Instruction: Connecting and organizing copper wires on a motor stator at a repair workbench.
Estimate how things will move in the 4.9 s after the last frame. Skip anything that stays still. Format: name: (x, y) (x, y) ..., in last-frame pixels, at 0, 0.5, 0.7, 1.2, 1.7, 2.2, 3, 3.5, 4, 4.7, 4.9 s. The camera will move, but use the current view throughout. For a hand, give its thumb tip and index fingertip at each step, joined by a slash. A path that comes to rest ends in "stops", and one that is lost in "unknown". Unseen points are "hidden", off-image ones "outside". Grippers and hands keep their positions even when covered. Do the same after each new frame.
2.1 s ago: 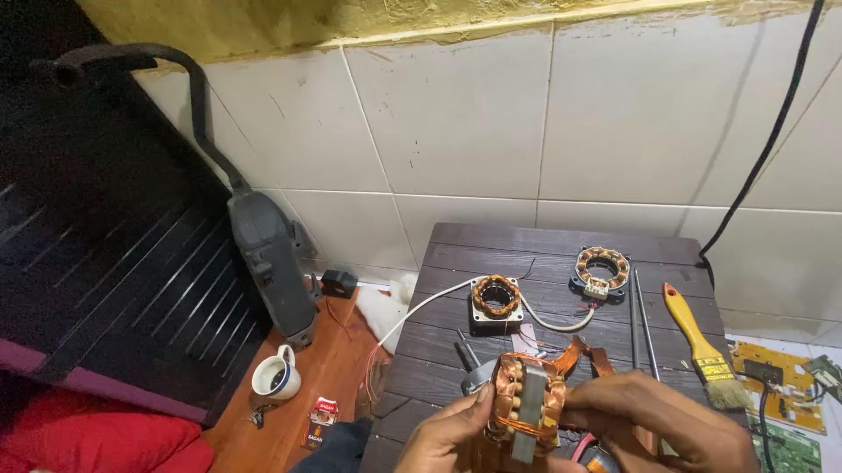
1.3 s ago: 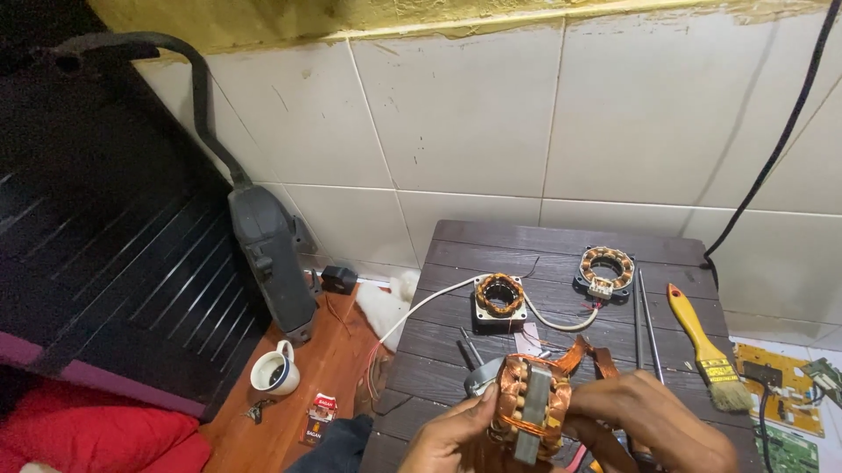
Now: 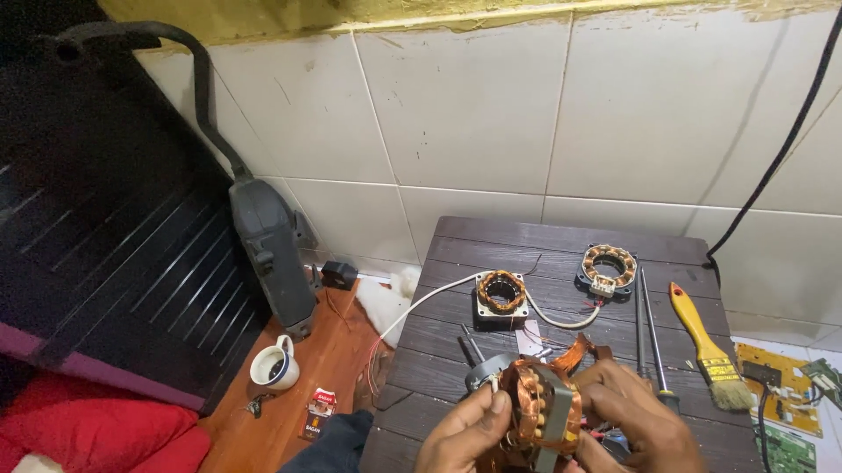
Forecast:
large copper-wound motor stator with gray steel core: (546, 413) (544, 415) (524, 400) (510, 391) (514, 393) (519, 396) (523, 406) (527, 409) (522, 400) (515, 389) (505, 383)
left hand: (501, 389)/(525, 384) (496, 388)/(534, 379) (484, 379)/(497, 373) (473, 371)/(523, 370) (476, 371)/(529, 374) (478, 373)/(538, 385) (484, 379)/(541, 391) (488, 378)/(537, 379) (483, 379)/(542, 394) (473, 368)/(530, 380) (465, 366)/(528, 380)
right hand: (562, 421)/(559, 417) (568, 430)/(559, 419) (567, 454)/(538, 422) (585, 387)/(563, 375) (572, 383)/(574, 384) (558, 410)/(543, 398) (559, 434)/(528, 419) (539, 430)/(517, 401) (551, 390)/(564, 380) (545, 419)/(539, 406) (550, 434)/(559, 417)

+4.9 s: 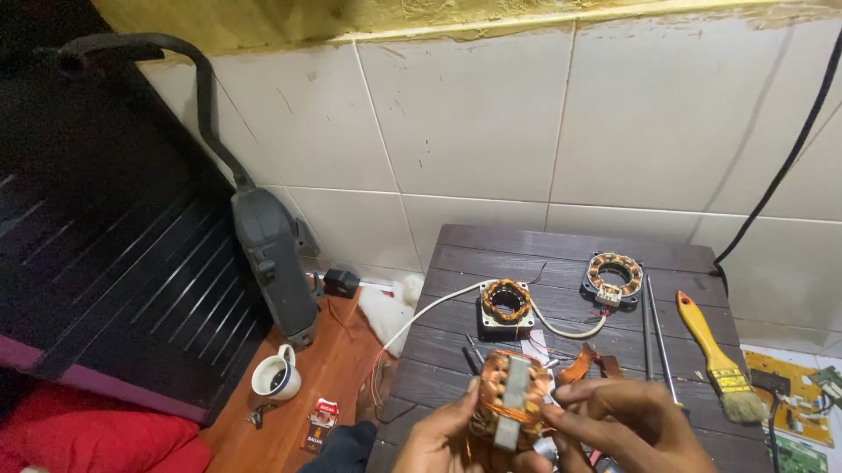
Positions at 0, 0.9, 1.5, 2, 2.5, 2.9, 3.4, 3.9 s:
large copper-wound motor stator with gray steel core: (513, 399) (479, 392) (476, 410) (472, 399) (461, 389) (483, 405) (488, 412) (491, 413)
left hand: (472, 381)/(537, 396) (458, 368)/(516, 381) (453, 376)/(514, 407) (453, 386)/(507, 401) (433, 370)/(498, 406) (466, 382)/(520, 399) (469, 386)/(530, 406) (468, 395)/(521, 410)
right hand: (560, 453)/(569, 435) (553, 436)/(565, 464) (572, 451)/(579, 464) (575, 401)/(592, 442) (544, 432)/(544, 421) (541, 432)/(524, 401) (530, 414)/(529, 410) (524, 418)/(523, 414)

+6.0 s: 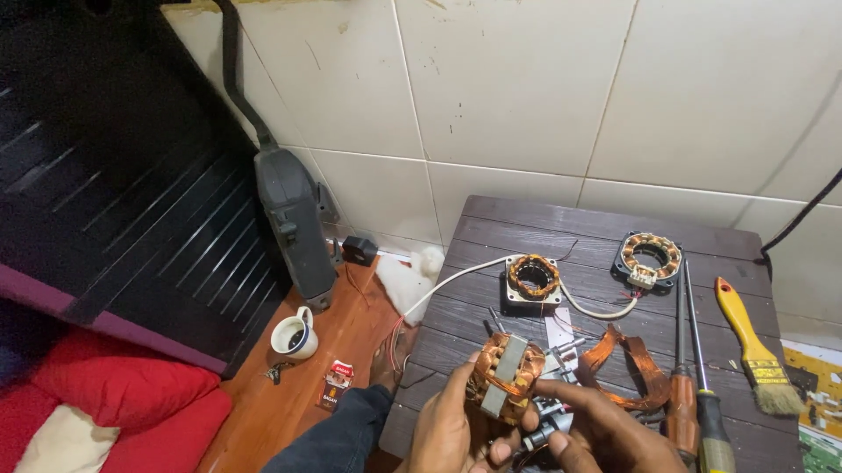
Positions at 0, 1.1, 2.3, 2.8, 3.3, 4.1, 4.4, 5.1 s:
large copper-wound motor stator with gray steel core: (507, 376) (523, 397) (513, 380) (512, 374) (506, 375) (515, 384) (520, 390) (522, 388)
left hand: (474, 350)/(531, 383) (499, 409)/(492, 360) (473, 345)/(523, 398) (478, 345)/(531, 401) (471, 344)/(532, 419) (480, 352)/(537, 403) (485, 354)/(531, 407) (488, 352)/(530, 408)

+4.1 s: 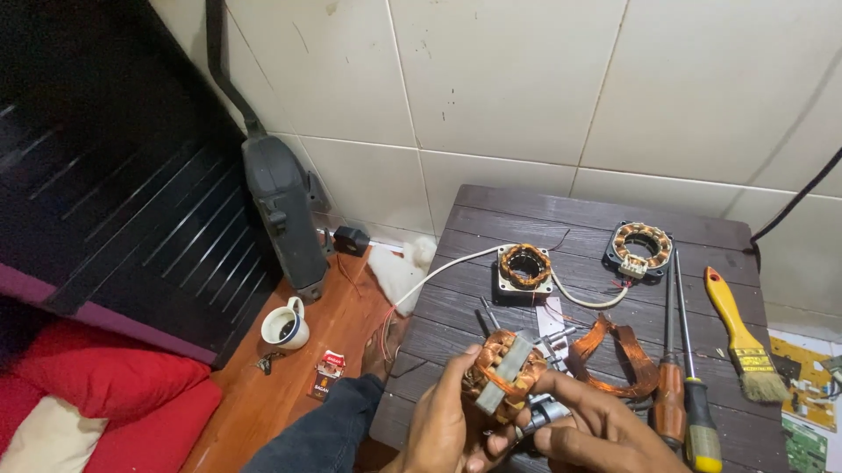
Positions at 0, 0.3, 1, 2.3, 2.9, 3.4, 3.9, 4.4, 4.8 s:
large copper-wound motor stator with gray steel core: (507, 374) (511, 381) (514, 379) (484, 356) (491, 364) (491, 365) (483, 359) (486, 359) (498, 363)
left hand: (472, 343)/(528, 393) (477, 345)/(522, 398) (480, 343)/(521, 399) (456, 340)/(513, 361) (461, 339)/(524, 371) (464, 343)/(523, 373) (457, 337)/(513, 366) (455, 332)/(503, 379) (462, 334)/(511, 383)
right hand: (536, 428)/(503, 382) (534, 425)/(502, 368) (524, 419)/(512, 402) (537, 392)/(529, 362) (538, 383)/(538, 367) (535, 383)/(536, 378) (534, 394)/(535, 375) (517, 422)/(510, 379) (502, 453)/(495, 376)

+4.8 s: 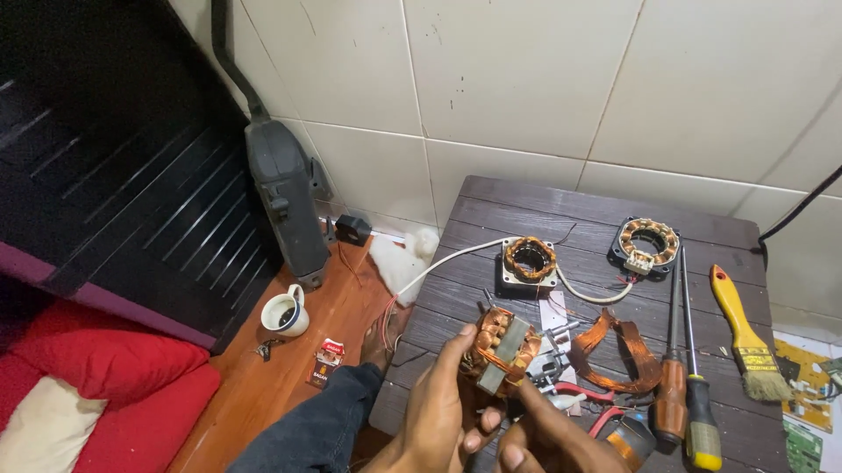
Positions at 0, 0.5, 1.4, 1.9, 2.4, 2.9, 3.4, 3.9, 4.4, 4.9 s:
large copper-wound motor stator with gray steel core: (501, 353) (498, 348) (474, 346) (476, 351) (471, 344) (483, 354) (497, 364) stops
left hand: (466, 323)/(514, 374) (464, 325)/(510, 371) (448, 328)/(502, 355) (450, 324)/(510, 352) (450, 318)/(499, 351) (460, 328)/(513, 368) (475, 336)/(534, 381) (469, 336)/(525, 368) stops
right hand: (503, 442)/(497, 366) (509, 440)/(501, 370) (533, 402)/(529, 426) (549, 396)/(559, 425) (587, 357)/(585, 353) (528, 396)/(523, 394) (535, 381)/(544, 394) (561, 382)/(576, 366) (543, 413)/(539, 380) (553, 410)/(534, 367)

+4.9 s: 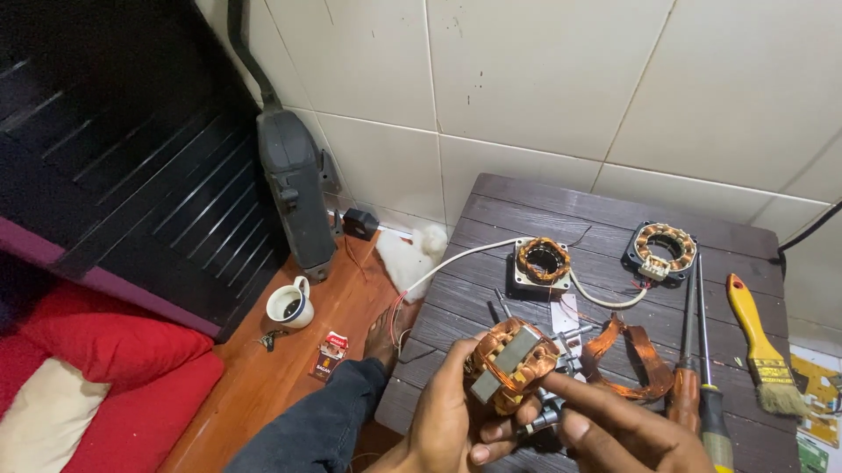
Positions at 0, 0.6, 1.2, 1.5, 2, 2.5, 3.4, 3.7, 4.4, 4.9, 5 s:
large copper-wound motor stator with gray steel core: (510, 365) (507, 365) (493, 350) (512, 363) (522, 370) (520, 370) (515, 368) (512, 367) (516, 369) (512, 364) (508, 361)
left hand: (485, 331)/(544, 373) (470, 331)/(528, 362) (463, 327)/(514, 356) (478, 329)/(527, 374) (484, 334)/(524, 394) (482, 338)/(522, 386) (479, 338)/(522, 384) (478, 337)/(530, 373) (481, 340)/(525, 384) (485, 344)/(534, 375) (480, 340)/(537, 371)
right hand: (567, 414)/(549, 369) (564, 427)/(525, 370) (566, 418)/(548, 383) (575, 425)/(546, 373) (559, 401)/(558, 365) (547, 412)/(537, 381) (541, 407)/(531, 382) (550, 394)/(530, 393) (545, 404)/(531, 384) (549, 405)/(525, 379) (563, 393)/(534, 368)

